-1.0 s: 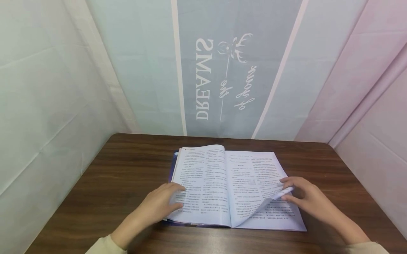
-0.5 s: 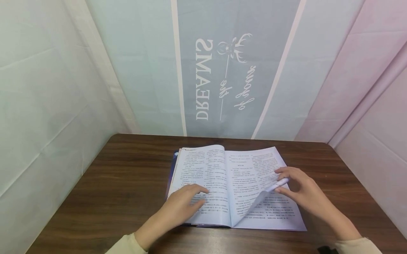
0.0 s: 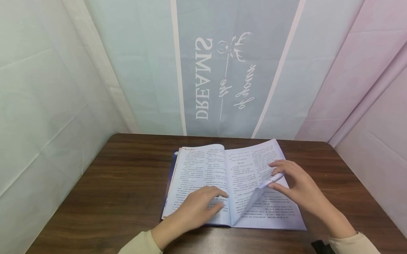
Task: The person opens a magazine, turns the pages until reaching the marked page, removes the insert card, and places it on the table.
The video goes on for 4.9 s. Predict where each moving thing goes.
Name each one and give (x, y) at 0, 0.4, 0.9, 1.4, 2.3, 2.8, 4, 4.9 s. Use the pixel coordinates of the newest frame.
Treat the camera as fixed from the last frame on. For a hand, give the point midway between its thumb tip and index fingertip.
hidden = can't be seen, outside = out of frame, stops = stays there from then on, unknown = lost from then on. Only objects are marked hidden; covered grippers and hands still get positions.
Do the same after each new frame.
left hand: (230, 203) (250, 197) (259, 187) (248, 182) (207, 177) (193, 179) (180, 201) (181, 204)
right hand: (276, 185) (270, 183) (262, 182) (266, 177) (276, 192) (288, 200) (293, 215) (292, 215)

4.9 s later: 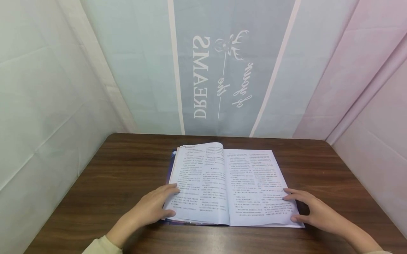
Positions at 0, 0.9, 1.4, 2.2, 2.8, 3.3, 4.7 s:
left hand: (180, 204) (182, 203) (208, 200) (243, 192) (255, 190) (256, 188) (203, 177)
right hand: (290, 213) (286, 199) (283, 191) (270, 183) (262, 185) (261, 185) (279, 189)

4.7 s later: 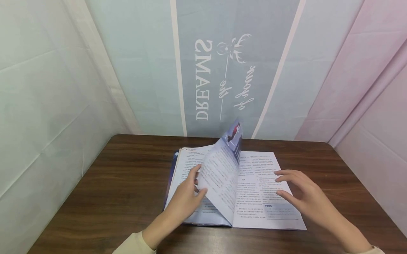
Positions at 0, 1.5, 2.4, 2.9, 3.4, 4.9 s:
left hand: (207, 179) (181, 194) (182, 206) (180, 205) (180, 205) (227, 194)
right hand: (282, 191) (293, 213) (293, 216) (292, 216) (291, 210) (276, 182)

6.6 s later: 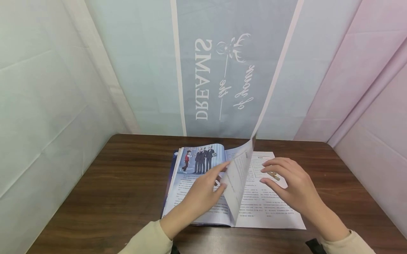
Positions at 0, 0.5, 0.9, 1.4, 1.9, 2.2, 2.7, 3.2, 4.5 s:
left hand: (231, 174) (203, 177) (192, 181) (181, 183) (174, 193) (175, 199) (176, 203) (178, 205) (195, 197)
right hand: (267, 178) (272, 190) (282, 200) (293, 209) (297, 215) (295, 217) (295, 218) (295, 218) (288, 193)

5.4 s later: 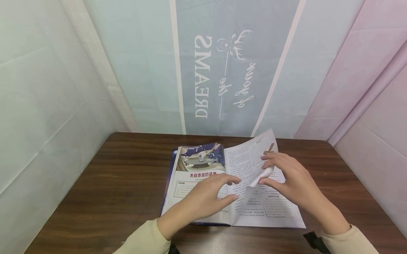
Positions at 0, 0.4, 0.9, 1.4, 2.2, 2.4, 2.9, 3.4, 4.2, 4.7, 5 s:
left hand: (243, 191) (252, 184) (246, 180) (223, 174) (195, 172) (189, 175) (182, 186) (180, 202) (178, 205) (179, 205) (181, 202)
right hand: (267, 178) (258, 177) (257, 174) (264, 175) (277, 190) (282, 194) (292, 206) (295, 213) (294, 213) (293, 208) (293, 203)

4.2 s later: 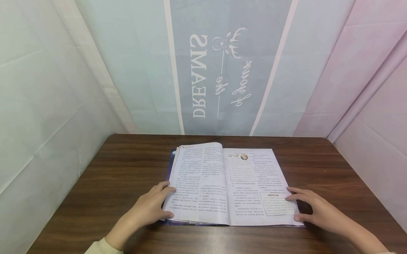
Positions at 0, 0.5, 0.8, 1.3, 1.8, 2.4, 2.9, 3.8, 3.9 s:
left hand: (177, 206) (177, 207) (179, 203) (199, 198) (223, 195) (248, 189) (252, 184) (228, 174) (221, 173)
right hand: (294, 212) (293, 207) (292, 202) (289, 193) (280, 185) (268, 179) (258, 178) (262, 173) (264, 176)

